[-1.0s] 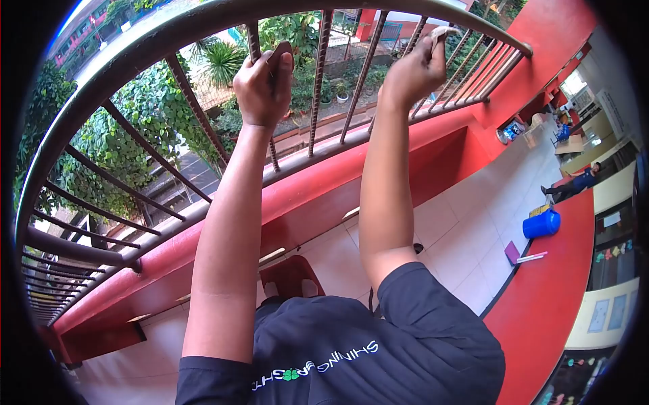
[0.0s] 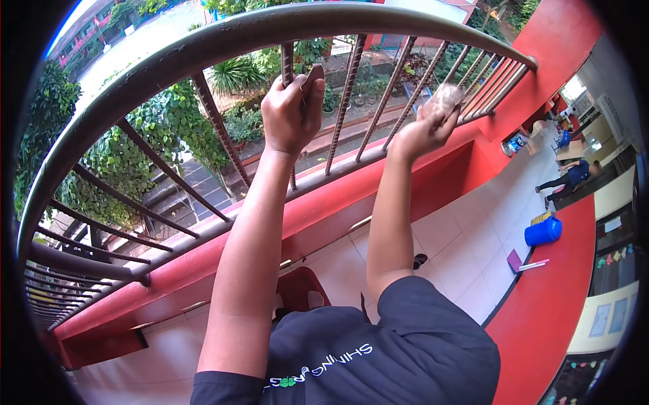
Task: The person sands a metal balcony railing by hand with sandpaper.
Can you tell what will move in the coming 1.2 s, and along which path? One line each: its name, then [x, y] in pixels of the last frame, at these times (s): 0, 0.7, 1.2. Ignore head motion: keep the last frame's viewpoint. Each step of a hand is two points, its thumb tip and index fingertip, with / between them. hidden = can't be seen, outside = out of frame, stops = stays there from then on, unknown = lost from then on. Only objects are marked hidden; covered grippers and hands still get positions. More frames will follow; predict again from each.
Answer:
folded worn pale sandpaper piece: [445, 99] [430, 165] [418, 104]
right hand: [441, 115]/[456, 106] [425, 169]/[430, 162] [422, 106]/[426, 99]

